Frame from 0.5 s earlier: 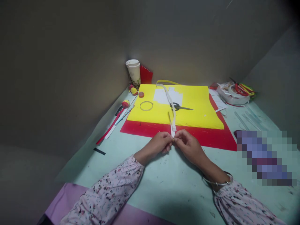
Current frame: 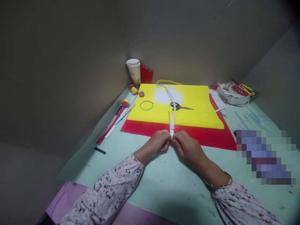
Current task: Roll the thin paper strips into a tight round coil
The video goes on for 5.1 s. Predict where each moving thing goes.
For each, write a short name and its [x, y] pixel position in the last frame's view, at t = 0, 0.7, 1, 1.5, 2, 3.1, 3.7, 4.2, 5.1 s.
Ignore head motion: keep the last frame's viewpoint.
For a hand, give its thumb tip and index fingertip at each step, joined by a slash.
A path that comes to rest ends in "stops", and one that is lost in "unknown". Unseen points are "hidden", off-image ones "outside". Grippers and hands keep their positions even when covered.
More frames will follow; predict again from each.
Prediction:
left hand: [171, 138]/[169, 140] [177, 135]/[175, 139] [176, 135]/[174, 139] [177, 137]/[174, 141] [177, 137]/[173, 141] [176, 134]/[173, 138] [176, 135]/[174, 139] stops

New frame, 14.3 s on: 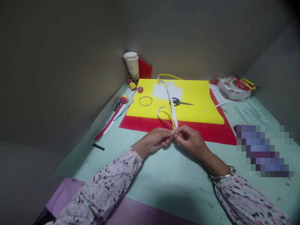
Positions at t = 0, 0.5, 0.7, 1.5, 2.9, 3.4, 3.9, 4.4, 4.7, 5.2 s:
thin yellow and white paper strips: [173, 109] [173, 110] [175, 109] [176, 109] [183, 110] stops

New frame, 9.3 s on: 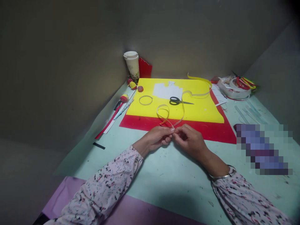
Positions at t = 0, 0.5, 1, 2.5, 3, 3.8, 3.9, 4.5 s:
left hand: [177, 131]/[173, 135] [177, 130]/[173, 135] [178, 131]/[176, 135] [176, 130]/[172, 135] [178, 132]/[174, 138] [180, 135]/[176, 141] stops
right hand: [175, 134]/[175, 135] [175, 134]/[175, 135] [173, 135]/[176, 135] [175, 132]/[174, 133] [176, 135]/[177, 138] [176, 137]/[178, 139] stops

